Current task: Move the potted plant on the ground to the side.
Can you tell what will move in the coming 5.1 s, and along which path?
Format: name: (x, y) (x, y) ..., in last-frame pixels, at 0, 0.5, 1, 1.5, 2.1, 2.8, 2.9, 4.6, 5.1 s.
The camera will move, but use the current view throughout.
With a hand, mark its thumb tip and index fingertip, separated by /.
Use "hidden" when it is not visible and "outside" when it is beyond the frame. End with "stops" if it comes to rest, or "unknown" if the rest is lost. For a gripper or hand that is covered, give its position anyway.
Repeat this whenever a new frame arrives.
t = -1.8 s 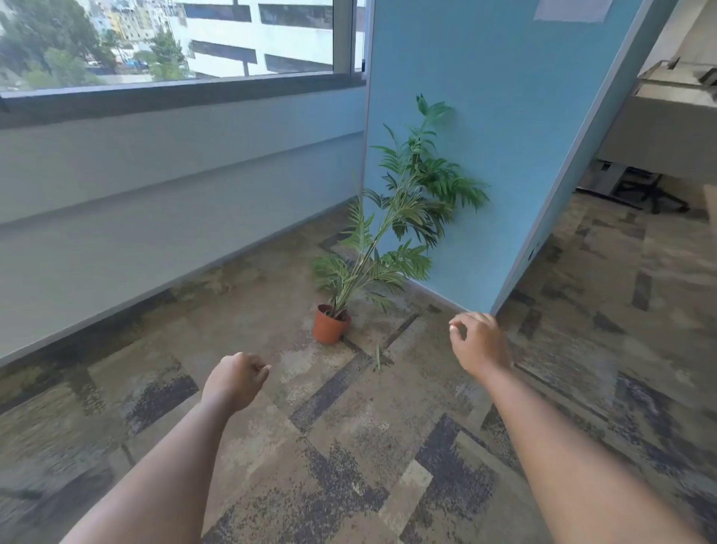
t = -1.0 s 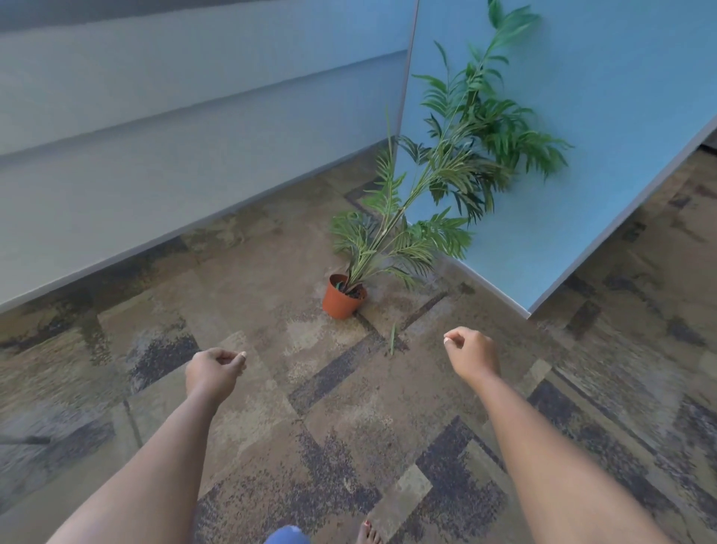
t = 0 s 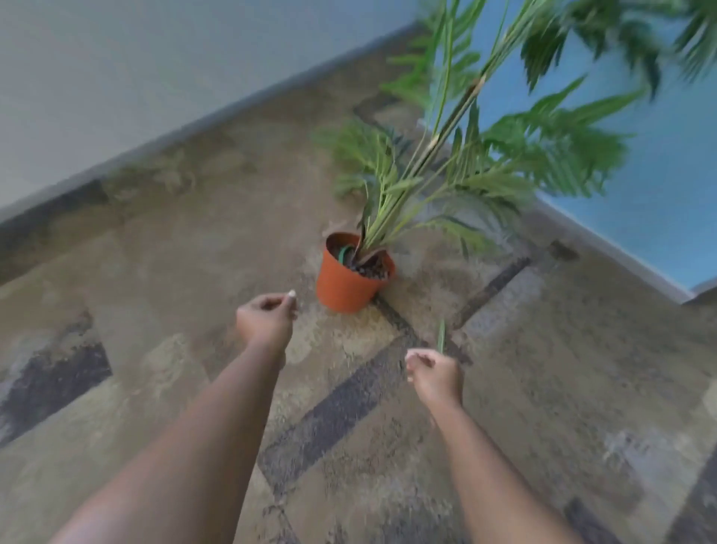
potted palm in orange pot: (365, 249) (365, 249) (354, 252) (322, 264) (328, 259) (316, 270) hidden hidden (322, 261)
left hand: (293, 294)/(294, 301) (324, 256)/(308, 261) (326, 260)/(320, 258) (303, 301)/(305, 294) (308, 298)/(306, 297) (287, 310)/(290, 303) unknown
right hand: (412, 359)/(406, 353) (389, 280)/(391, 278) (367, 277)/(379, 266) (341, 296)/(361, 273) (359, 265)/(372, 252) (351, 298)/(350, 287) unknown

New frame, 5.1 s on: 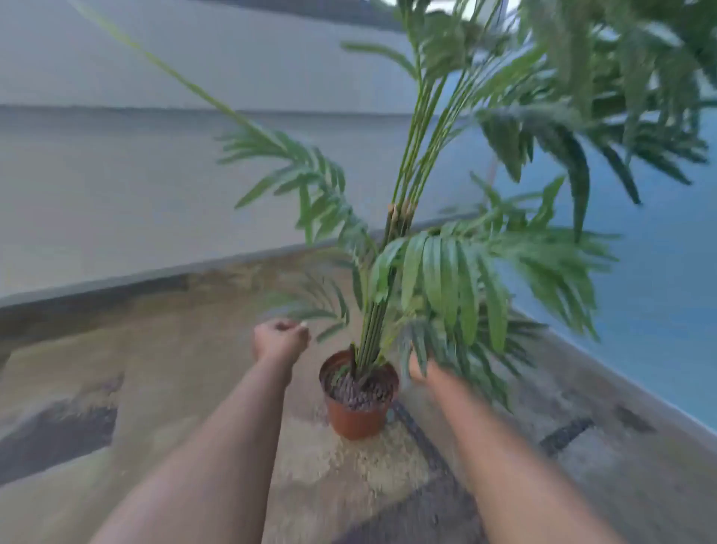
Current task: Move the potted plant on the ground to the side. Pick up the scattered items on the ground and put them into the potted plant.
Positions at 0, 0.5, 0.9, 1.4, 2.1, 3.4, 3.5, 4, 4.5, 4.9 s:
small brown pebble: hidden hidden (435, 528) (435, 528) (435, 528) (435, 528) (433, 524) (425, 510) (347, 371) hidden
small brown pebble: hidden hidden hidden outside outside outside outside (469, 543) (392, 388) hidden

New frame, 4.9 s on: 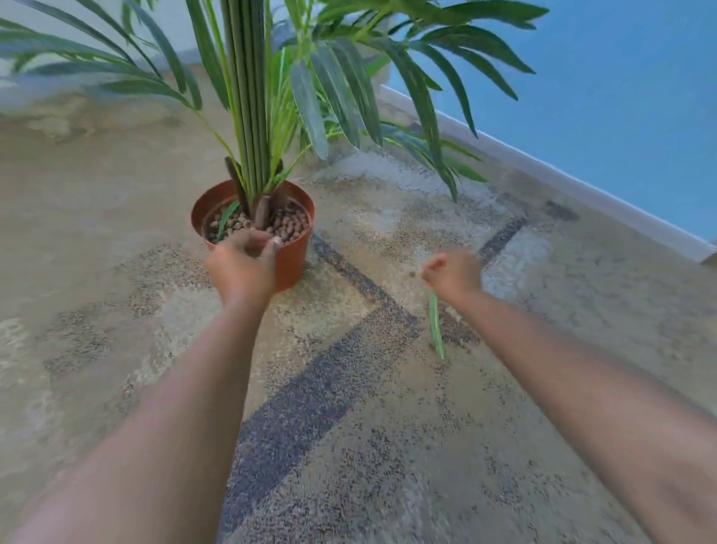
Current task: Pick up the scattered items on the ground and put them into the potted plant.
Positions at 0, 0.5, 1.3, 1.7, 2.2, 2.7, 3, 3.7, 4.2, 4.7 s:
loose green leaf: (435, 325) (431, 317) (315, 202) (298, 216) stops
left hand: (275, 239)/(271, 236) (378, 330)/(374, 329) (331, 333)/(332, 338) (301, 336)/(301, 339) (363, 213)/(366, 221) (388, 215)/(387, 218) (353, 270)/(351, 264) (340, 273)/(337, 247) (367, 286)/(369, 269) (371, 300)/(377, 285)
right hand: (423, 272)/(424, 281) (432, 358)/(441, 352) (311, 246)/(321, 238) (307, 228)/(312, 226) (570, 251)/(564, 243) (581, 266)/(573, 264) (469, 314)/(472, 297) (467, 294)/(460, 292) (468, 270)/(463, 270) (441, 274)/(435, 276)

